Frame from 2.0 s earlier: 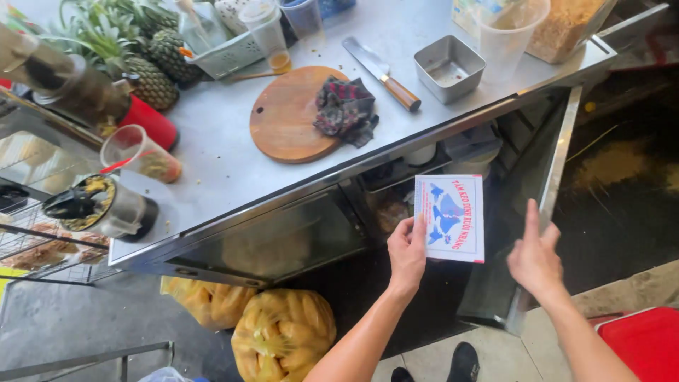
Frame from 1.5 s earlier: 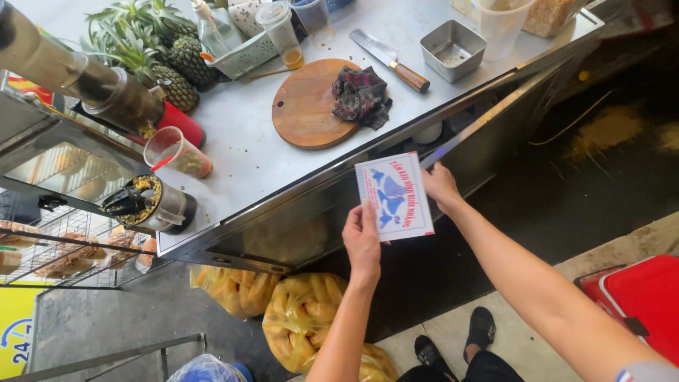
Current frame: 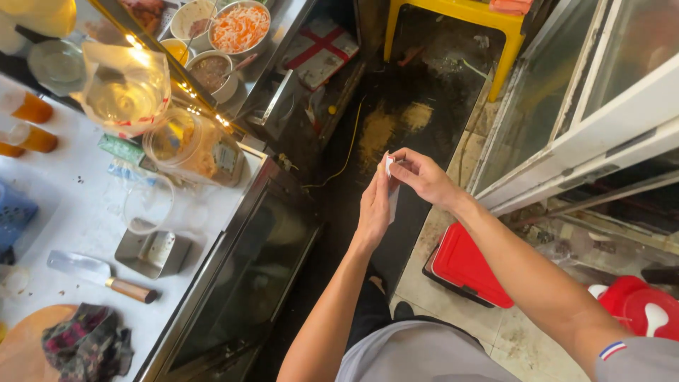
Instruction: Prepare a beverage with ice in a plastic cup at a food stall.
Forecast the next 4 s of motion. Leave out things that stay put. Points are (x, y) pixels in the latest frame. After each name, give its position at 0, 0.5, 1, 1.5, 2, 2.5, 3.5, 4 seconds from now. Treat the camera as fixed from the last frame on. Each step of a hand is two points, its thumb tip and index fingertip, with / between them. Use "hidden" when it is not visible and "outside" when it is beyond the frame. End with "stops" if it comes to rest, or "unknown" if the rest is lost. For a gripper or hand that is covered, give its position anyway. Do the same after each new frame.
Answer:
printed white paper wrapper: (392, 183) (397, 35) (393, 1) outside outside outside outside outside
left hand: (383, 173)/(387, 154) (396, 32)/(395, 28) outside outside outside outside outside outside
right hand: (392, 166)/(386, 169) (402, 38)/(398, 47) outside outside outside outside outside outside

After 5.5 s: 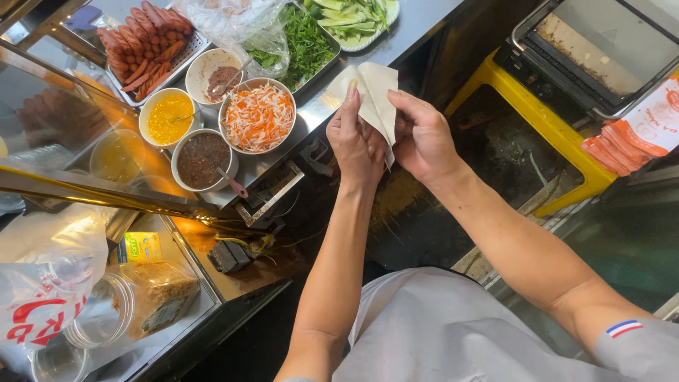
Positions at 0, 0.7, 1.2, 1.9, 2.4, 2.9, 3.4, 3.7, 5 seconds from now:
printed white paper wrapper: (368, 104) (360, 95) (367, 105) (352, 114) (341, 119) (351, 123) (385, 147) (390, 144) (361, 150)
left hand: (349, 92)/(365, 108) (337, 83)/(361, 100) (342, 98)/(362, 98) (298, 101)/(303, 125) (277, 103)/(279, 136) (304, 113)/(328, 107) (323, 112)/(348, 138) (346, 119)/(356, 138) (281, 137)/(301, 122)
right hand: (396, 92)/(383, 96) (390, 102)/(371, 124) (396, 111)/(406, 132) (397, 123)/(408, 141) (396, 135)/(408, 149) (429, 116)/(395, 145) (404, 111)/(386, 128) (406, 106)/(383, 121) (402, 105)/(381, 121)

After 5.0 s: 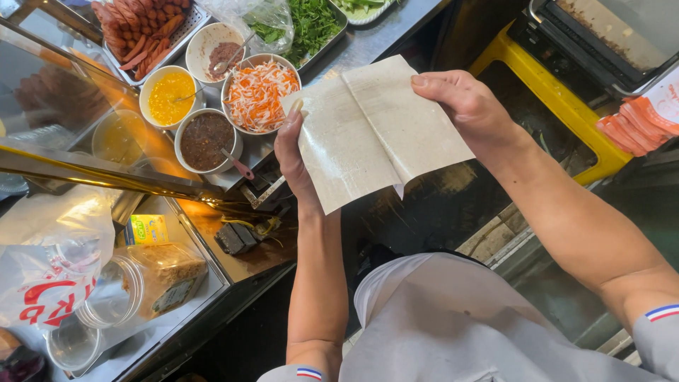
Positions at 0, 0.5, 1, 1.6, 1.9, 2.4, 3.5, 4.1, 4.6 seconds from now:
printed white paper wrapper: (375, 129) (371, 126) (374, 120) (368, 120) (364, 122) (360, 114) (374, 100) (373, 104) (346, 121)
left hand: (290, 116)/(311, 101) (284, 116)/(303, 103) (280, 110)/(301, 96) (270, 114)/(290, 96) (265, 117)/(283, 94) (265, 108)/(282, 80) (301, 106)/(349, 98) (301, 118)/(320, 103) (257, 130)/(274, 127)
right hand: (418, 80)/(395, 98) (424, 78)/(402, 96) (435, 69)/(412, 86) (437, 70)/(414, 86) (434, 73)/(410, 91) (435, 68)/(408, 80) (434, 84)/(426, 100) (438, 77)/(425, 93) (419, 96)/(411, 109)

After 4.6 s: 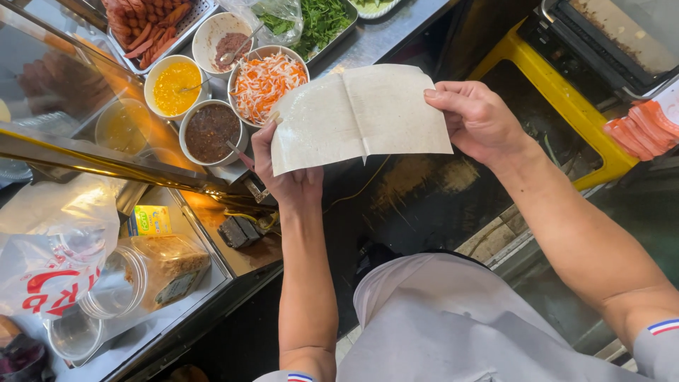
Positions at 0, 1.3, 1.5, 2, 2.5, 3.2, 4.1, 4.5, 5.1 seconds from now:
printed white paper wrapper: (359, 117) (337, 124) (333, 127) (344, 122) (361, 106) (382, 6) outside outside outside
left hand: (267, 124)/(285, 122) (224, 141)/(245, 108) (217, 147)/(238, 112) (250, 155)/(267, 124) (284, 117)/(304, 92) (336, 19)/(342, 14) (323, 2)/outside (322, 29)/(322, 28) (328, 161)/(343, 154)
right hand: (433, 93)/(425, 107) (417, 90)/(415, 107) (415, 87)/(410, 104) (422, 83)/(406, 95) (429, 89)/(417, 88) outside outside outside (382, 21)/(383, 39)

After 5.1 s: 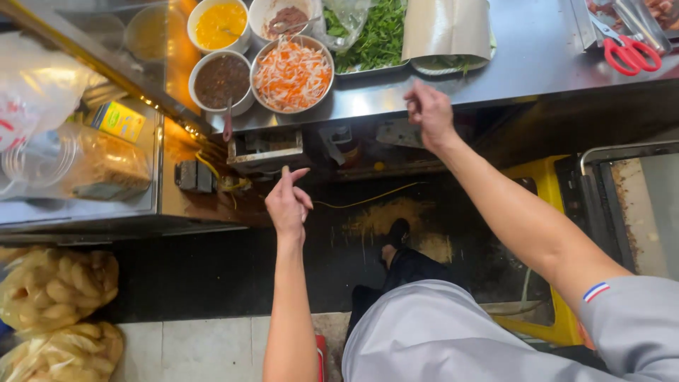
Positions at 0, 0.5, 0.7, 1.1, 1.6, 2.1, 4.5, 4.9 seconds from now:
left hand: (290, 170)/(310, 172) (130, 307)/(159, 303) (70, 356)/(112, 357) outside outside outside unknown
right hand: (418, 83)/(410, 98) (170, 231)/(174, 242) (107, 273)/(116, 278) outside outside outside unknown

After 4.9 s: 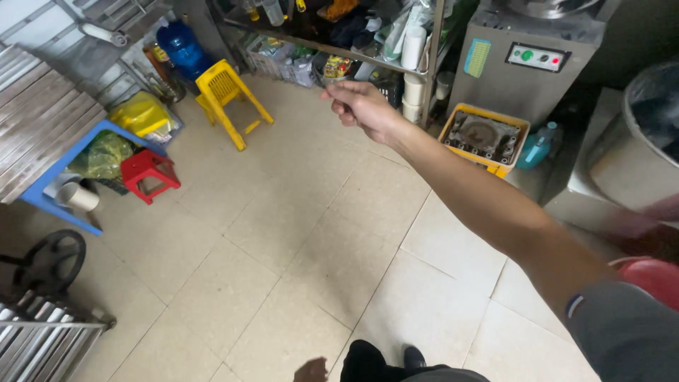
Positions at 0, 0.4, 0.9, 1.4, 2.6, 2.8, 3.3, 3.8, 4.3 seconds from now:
right hand: (332, 88)/(326, 99) (293, 5)/(295, 19) outside outside outside outside (238, 12)/(238, 17) (263, 26)/(263, 28) (255, 18)/(254, 21)

